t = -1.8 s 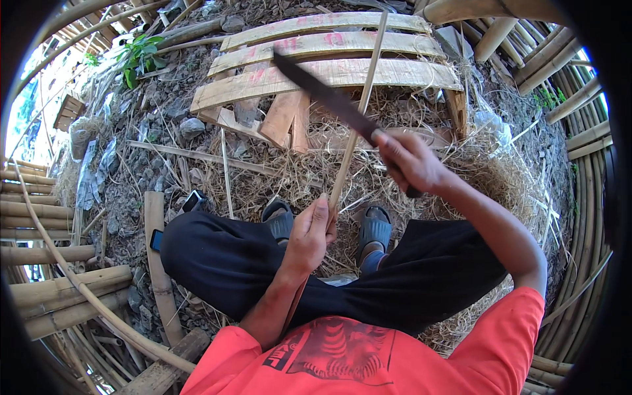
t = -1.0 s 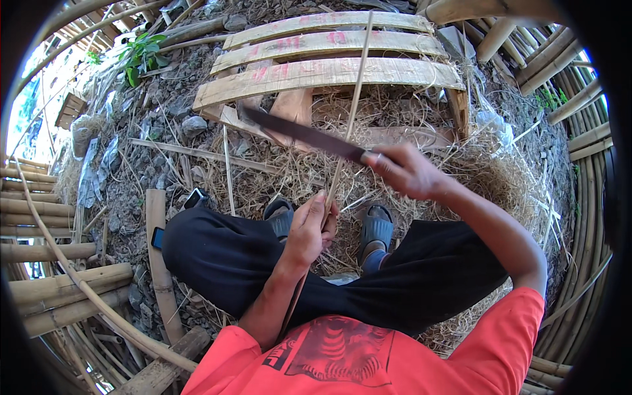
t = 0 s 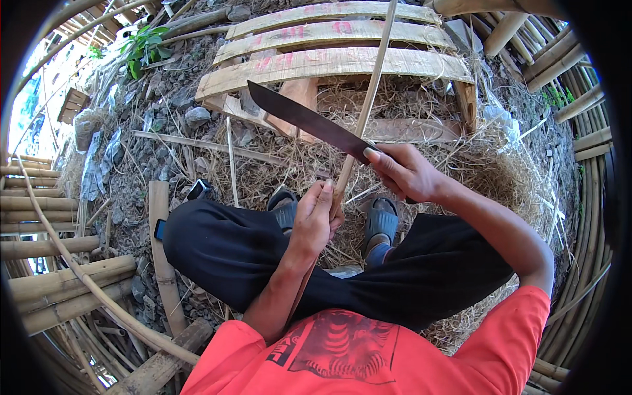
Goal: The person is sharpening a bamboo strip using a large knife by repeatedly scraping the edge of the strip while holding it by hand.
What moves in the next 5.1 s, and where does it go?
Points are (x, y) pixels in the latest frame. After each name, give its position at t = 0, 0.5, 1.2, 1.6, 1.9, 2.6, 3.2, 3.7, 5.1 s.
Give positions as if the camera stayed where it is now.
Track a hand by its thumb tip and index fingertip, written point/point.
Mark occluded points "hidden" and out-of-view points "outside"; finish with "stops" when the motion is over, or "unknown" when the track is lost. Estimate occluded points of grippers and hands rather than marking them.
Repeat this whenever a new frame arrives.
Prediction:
large steel knife: (326, 130) (348, 90) (310, 196) (346, 113) (315, 196) (358, 116) (338, 164) (406, 77) (376, 84)
long thin bamboo strip: (348, 166) (341, 158) (346, 165) (354, 178) (342, 172) (337, 170) (360, 154) (371, 169) (361, 121)
left hand: (327, 178)/(338, 198) (338, 197)/(341, 181) (342, 200)/(341, 193) (352, 209)/(347, 198) (341, 201)/(340, 202) (332, 205)/(331, 198) (343, 220)/(340, 207) (343, 239)/(339, 226) (347, 197)/(339, 176)
right hand: (368, 152)/(370, 172) (388, 132)/(397, 138) (375, 185)/(380, 173) (403, 134)/(405, 136) (381, 189)/(382, 179) (418, 127)/(418, 129) (403, 160)/(404, 154) (456, 101)/(458, 107) (457, 119)/(467, 109)

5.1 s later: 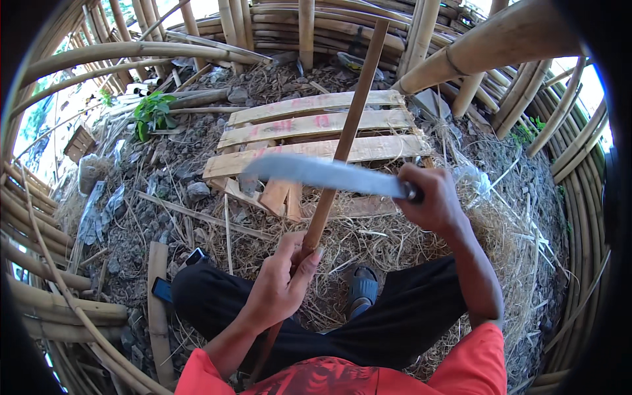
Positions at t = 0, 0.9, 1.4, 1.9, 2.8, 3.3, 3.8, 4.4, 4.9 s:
large steel knife: (336, 175) (284, 236) (298, 214) (310, 202) (363, 144) (414, 120) (427, 122) (374, 140) (297, 258)
long thin bamboo strip: (325, 202) (315, 192) (313, 184) (305, 209) (329, 212) (341, 223) (341, 221) (319, 226) (315, 219)
left hand: (316, 254)/(311, 241) (303, 222)/(312, 225) (296, 216)/(308, 232) (292, 231)/(300, 247) (300, 249)/(304, 268) (304, 266)/(304, 285) (308, 261)/(310, 279) (304, 251)/(314, 256) (300, 242)/(308, 255)
right hand: (396, 191)/(403, 182) (338, 216)/(337, 202) (352, 193)/(351, 183) (366, 191)/(364, 173) (403, 156)/(407, 151) (435, 149)/(438, 155) (435, 144)/(439, 148) (405, 166)/(410, 163) (350, 233)/(352, 223)

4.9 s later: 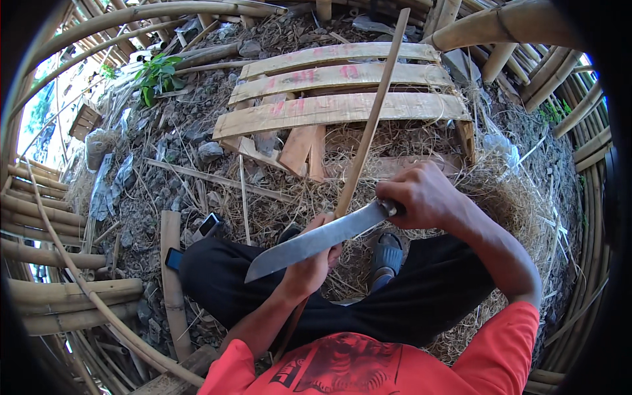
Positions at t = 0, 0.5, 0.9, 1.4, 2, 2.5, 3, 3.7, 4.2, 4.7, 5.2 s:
large steel knife: (326, 235) (322, 233) (353, 144) (355, 154) (422, 82) (378, 151) (473, 98) (364, 149) (326, 215) (334, 197) (447, 75)
long thin bamboo strip: (349, 190) (343, 184) (348, 195) (345, 191) (364, 204) (369, 196) (387, 200) (359, 189) (350, 186) (345, 175) (376, 205)
left hand: (331, 218)/(339, 233) (324, 225)/(334, 235) (326, 225)/(337, 243) (322, 227)/(334, 245) (333, 242)/(339, 261) (338, 234)/(345, 255) (347, 249)/(350, 265) (346, 224)/(349, 201) (341, 224)/(346, 223) (336, 228)/(341, 218) (354, 250)/(355, 228)
right hand: (389, 208)/(393, 197) (385, 200)/(385, 190) (419, 149)/(418, 144) (419, 151)/(418, 149) (464, 117)/(465, 122) (433, 148)/(436, 147) (481, 116)/(483, 123) (427, 163)/(433, 157) (392, 206)/(399, 196) (399, 177)/(402, 174) (472, 113)/(475, 122)

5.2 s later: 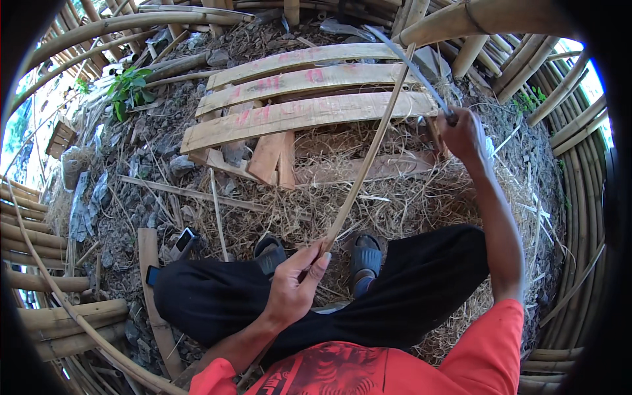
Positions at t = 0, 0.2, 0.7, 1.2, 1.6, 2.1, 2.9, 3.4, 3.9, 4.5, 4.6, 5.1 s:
large steel knife: (415, 71) (362, 121) (325, 199) (397, 82) (357, 149) (444, 68) (326, 210) (356, 141) (383, 101) (405, 82) (382, 112) (409, 108)
long thin bamboo strip: (346, 209) (329, 204) (349, 178) (337, 208) (350, 206) (363, 215) (344, 189) (330, 206) (332, 205) (339, 203) (350, 213) (358, 216)
left hand: (327, 256)/(326, 234) (317, 246)/(316, 230) (325, 245)/(325, 223) (317, 255)/(318, 233) (328, 256)/(327, 236) (339, 265)/(338, 245) (325, 249)/(321, 227) (319, 250)/(311, 225) (325, 248)/(318, 224) (325, 251)/(319, 226) (334, 256)/(328, 231) (333, 265)/(327, 239)
right hand: (442, 107)/(446, 116) (411, 143)/(412, 143) (390, 181)/(390, 171) (435, 115)/(436, 120) (420, 139)/(414, 138) (458, 110)/(460, 119) (389, 184)/(391, 179) (414, 144)/(415, 140) (431, 124)/(433, 124) (443, 125)/(444, 128) (438, 128)/(438, 130) (456, 123)/(458, 123)

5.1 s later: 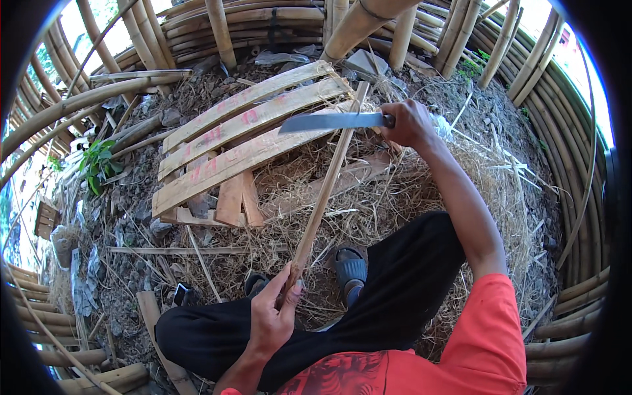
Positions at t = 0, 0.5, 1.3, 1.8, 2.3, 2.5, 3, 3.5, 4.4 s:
large steel knife: (338, 120) (461, 111) (296, 222) (365, 102) (333, 134) (287, 229) (273, 259) (285, 230) (283, 267)
long thin bamboo strip: (309, 235) (295, 240) (299, 243) (306, 241) (311, 235) (295, 208) (301, 212) (285, 206) (299, 218)
left hand: (298, 284)/(288, 263) (282, 291)/(275, 272) (283, 273)/(290, 284) (288, 277)/(292, 288) (295, 261)/(302, 272) (281, 249)/(295, 261) (289, 252)/(302, 263) (276, 253)/(289, 269) (291, 263)/(300, 277)
right hand: (386, 118)/(388, 117) (448, 125)/(455, 131) (348, 185)/(350, 185) (395, 125)/(399, 130) (375, 150)/(379, 148) (354, 204)/(354, 198) (333, 227)/(331, 215) (342, 196)/(338, 185) (333, 230)/(330, 218)

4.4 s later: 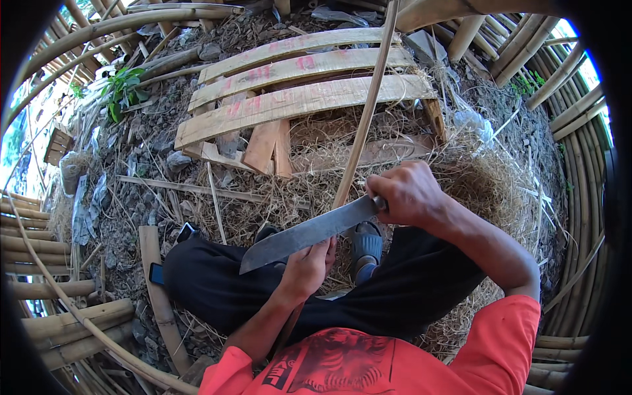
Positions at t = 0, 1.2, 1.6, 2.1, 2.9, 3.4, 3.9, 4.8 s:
large steel knife: (316, 229) (381, 97) (394, 85) (432, 69) (324, 201) (310, 186) (307, 218) (334, 164)
long thin bamboo strip: (347, 181) (347, 195) (344, 200) (354, 203) (343, 185) (329, 205) (335, 193) (340, 205)
left hand: (326, 227)/(331, 244) (326, 238)/(326, 256) (324, 241)/(326, 258) (326, 249)/(327, 267) (323, 228)/(332, 235) (318, 233)/(323, 241) (321, 234)/(325, 238) (321, 243)/(323, 253)
right hand: (379, 202)/(379, 189) (435, 121)/(433, 120) (442, 111)/(444, 116) (458, 107)/(457, 113) (390, 190)/(394, 182) (377, 182)/(382, 178) (374, 200)/(378, 195) (400, 163)/(400, 158)

